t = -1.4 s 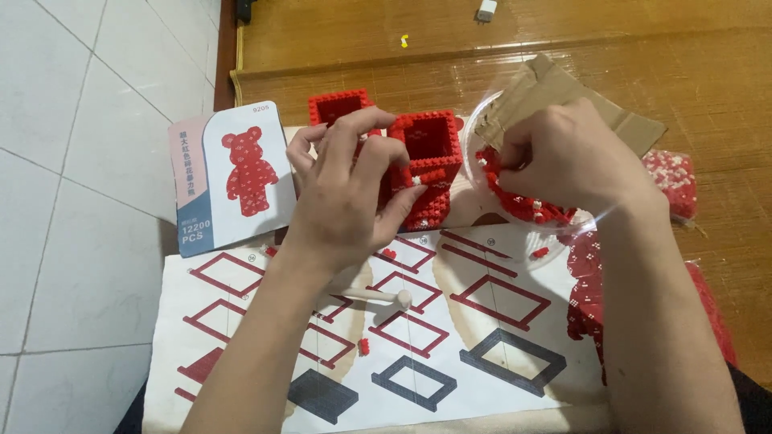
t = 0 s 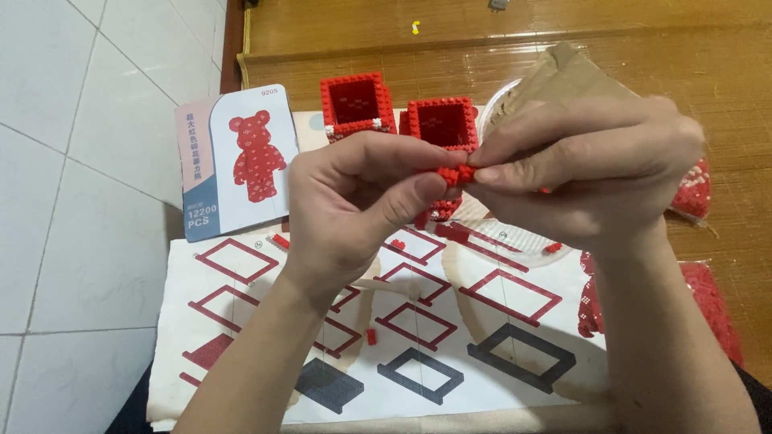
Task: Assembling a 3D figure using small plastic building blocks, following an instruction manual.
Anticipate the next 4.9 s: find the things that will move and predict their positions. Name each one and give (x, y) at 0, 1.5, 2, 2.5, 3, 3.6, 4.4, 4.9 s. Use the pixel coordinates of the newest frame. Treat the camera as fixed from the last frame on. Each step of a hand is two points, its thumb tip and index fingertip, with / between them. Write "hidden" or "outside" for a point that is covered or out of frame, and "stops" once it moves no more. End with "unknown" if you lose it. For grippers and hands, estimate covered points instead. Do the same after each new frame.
small cream plastic hammer: (388, 287) (388, 287) (388, 287) (388, 287) (388, 287) (388, 287) (396, 262) (393, 244)
red brick open frame: (452, 231) (452, 231) (452, 231) (452, 231) (452, 231) (443, 249) (436, 264) (417, 272)
small red brick strip: (456, 175) (450, 173) (449, 170) (450, 169) (450, 164) (432, 161) (476, 274) hidden
left hand: (444, 189)/(446, 159) (434, 182)/(439, 154) (434, 176)/(435, 150) (434, 175)/(438, 152) (436, 166)/(435, 150) (425, 168)/(417, 162) (380, 274)/(390, 254) (372, 256)/(394, 232)
right hand: (461, 175)/(492, 184) (452, 163)/(480, 180) (453, 162)/(477, 178) (451, 158)/(476, 177) (453, 157)/(477, 172) (430, 162)/(449, 176) (460, 246)/(446, 260) (453, 282)/(457, 292)

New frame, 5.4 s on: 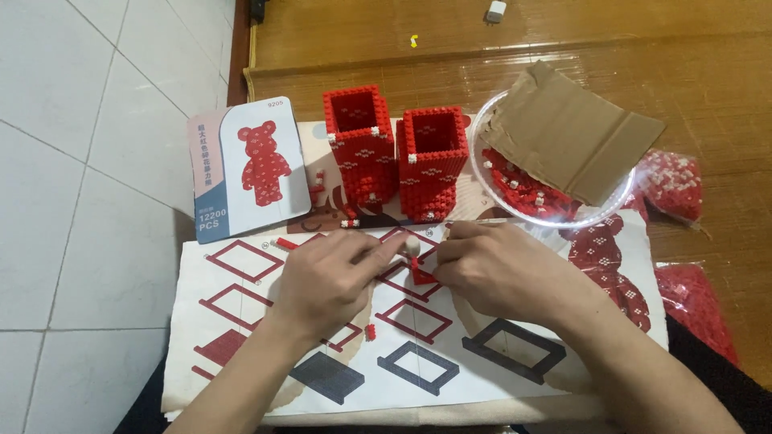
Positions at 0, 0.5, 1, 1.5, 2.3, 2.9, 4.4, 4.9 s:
small cream plastic hammer: (404, 246) (402, 258) (393, 253) (391, 260) (397, 274) (406, 272) (404, 273) (402, 278)
left hand: (386, 256)/(402, 243) (386, 259)/(397, 251) (381, 259)/(389, 249) (380, 266)/(382, 261) (388, 275)/(388, 267) (395, 273)/(398, 265) stops
right hand: (451, 275)/(446, 280) (441, 279)/(436, 272) (407, 281)/(408, 270) (413, 287)/(415, 274) (432, 279)/(432, 266) (427, 276)/(423, 265) (433, 279)/(426, 271) (431, 281)/(423, 270)

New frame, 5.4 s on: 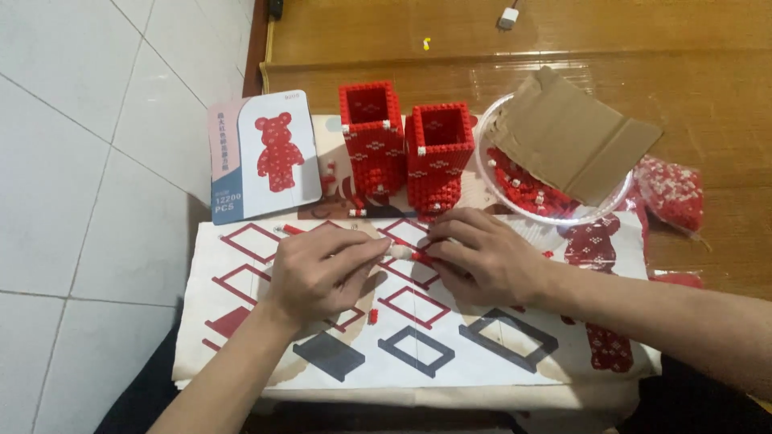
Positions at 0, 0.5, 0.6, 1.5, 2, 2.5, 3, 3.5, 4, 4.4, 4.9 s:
small cream plastic hammer: (394, 252) (373, 242) stops
red brick open frame: (421, 254) (439, 244) (439, 244) (439, 244) (430, 249) (438, 283) (452, 276) stops
small red brick: hidden (401, 241) (401, 241) (400, 238) (400, 236) (377, 197) stops
left hand: (382, 253)/(391, 247) (357, 234)/(361, 230) (360, 232)/(364, 228) (436, 276)/(445, 219) (394, 243)/(401, 229) (366, 202)/(371, 191) stops
right hand: (430, 267)/(426, 255) (475, 232)/(470, 226) (512, 182)/(512, 175) (476, 261)/(461, 250) (437, 274)/(443, 256) (448, 300)/(438, 289) (453, 200)/(457, 185) (444, 154)/(435, 112) (457, 148)/(437, 97) (465, 156)/(453, 133) (453, 314)/(455, 282)

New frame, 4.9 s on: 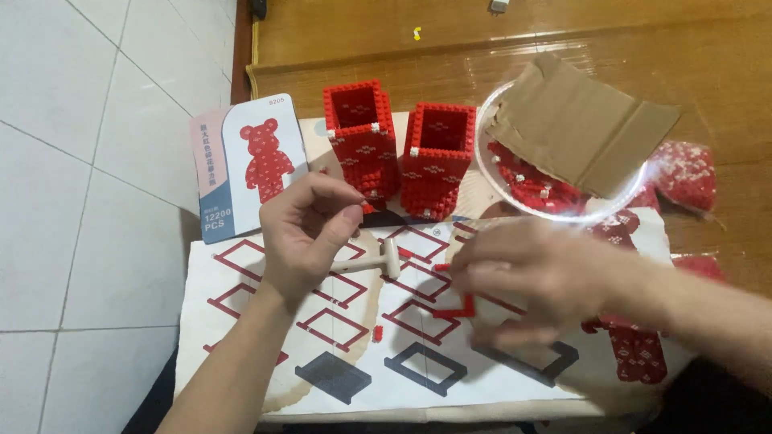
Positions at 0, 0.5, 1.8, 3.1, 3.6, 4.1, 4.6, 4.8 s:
red brick open frame: (461, 294) (472, 245) (444, 132) (448, 121) (449, 118) (431, 122) (422, 117) (423, 121)
right hand: (464, 338)/(465, 300) (469, 284)/(449, 210) (459, 161)/(465, 144) (433, 153)/(452, 136) (456, 148)/(456, 144) (437, 152)/(424, 115) (439, 147)/(424, 111) (446, 155)/(426, 122)

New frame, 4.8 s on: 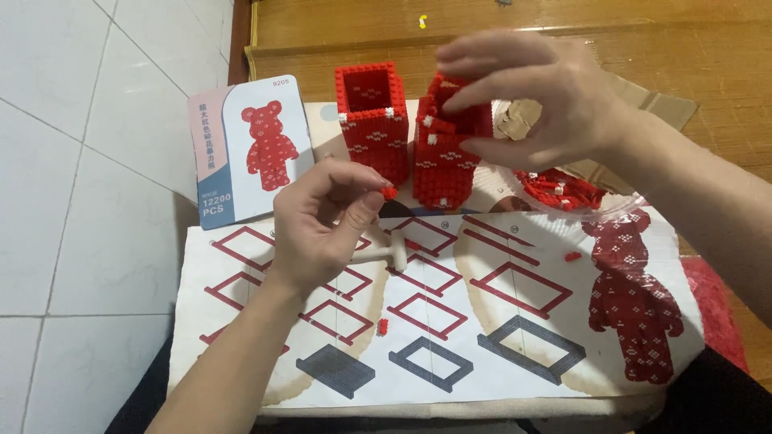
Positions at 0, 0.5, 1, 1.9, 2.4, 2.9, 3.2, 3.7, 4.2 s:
red brick open frame: (440, 108) (441, 110) (442, 104) (443, 105) (444, 113) (449, 117) (455, 114) (500, 153) (485, 240)
small red brick: (390, 192) (389, 193) (389, 194) (384, 188) (387, 191) (403, 207) (398, 201) (416, 220) (456, 251)
left hand: (379, 195)/(381, 186) (381, 197)/(381, 188) (380, 197)/(382, 189) (377, 193)/(375, 180) (383, 199)/(378, 182) (402, 218)/(397, 204) (398, 215)/(393, 202) (416, 233)/(411, 218) (453, 263)/(453, 243)
right hand: (465, 144)/(447, 108) (460, 136)/(452, 125) (465, 133)/(457, 125) (456, 148)/(421, 121) (466, 163)/(417, 100) (457, 132)/(432, 111) (458, 127)/(440, 100) (496, 149)/(515, 129) (492, 260)/(502, 230)

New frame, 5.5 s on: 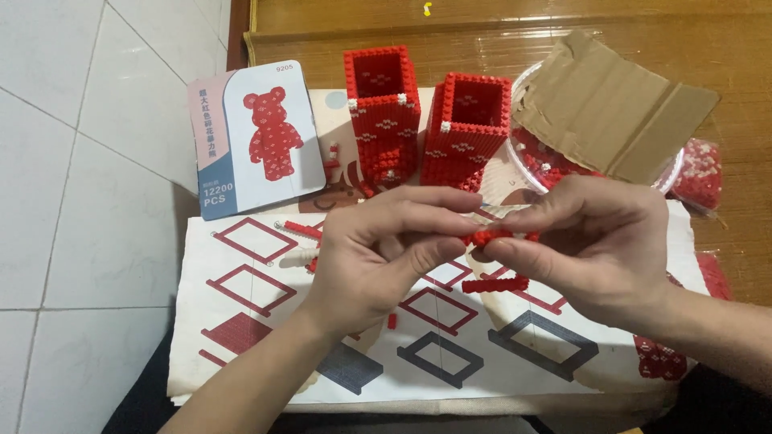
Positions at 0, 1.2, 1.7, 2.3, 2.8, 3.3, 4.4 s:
red brick open frame: (507, 259) (508, 267) (505, 260) (507, 251) (505, 258) (489, 177) (480, 101)
left hand: (459, 245)/(470, 224) (459, 247)/(471, 231) (458, 239)/(467, 222) (460, 240)/(473, 211) (462, 233)/(474, 223) (449, 223)/(451, 212) (442, 204)/(465, 194)
right hand: (498, 255)/(511, 231) (494, 252)/(507, 231) (485, 245)/(503, 224) (501, 237)/(514, 216) (499, 234)/(512, 228) (483, 276)/(474, 139) (472, 73)/(473, 63)

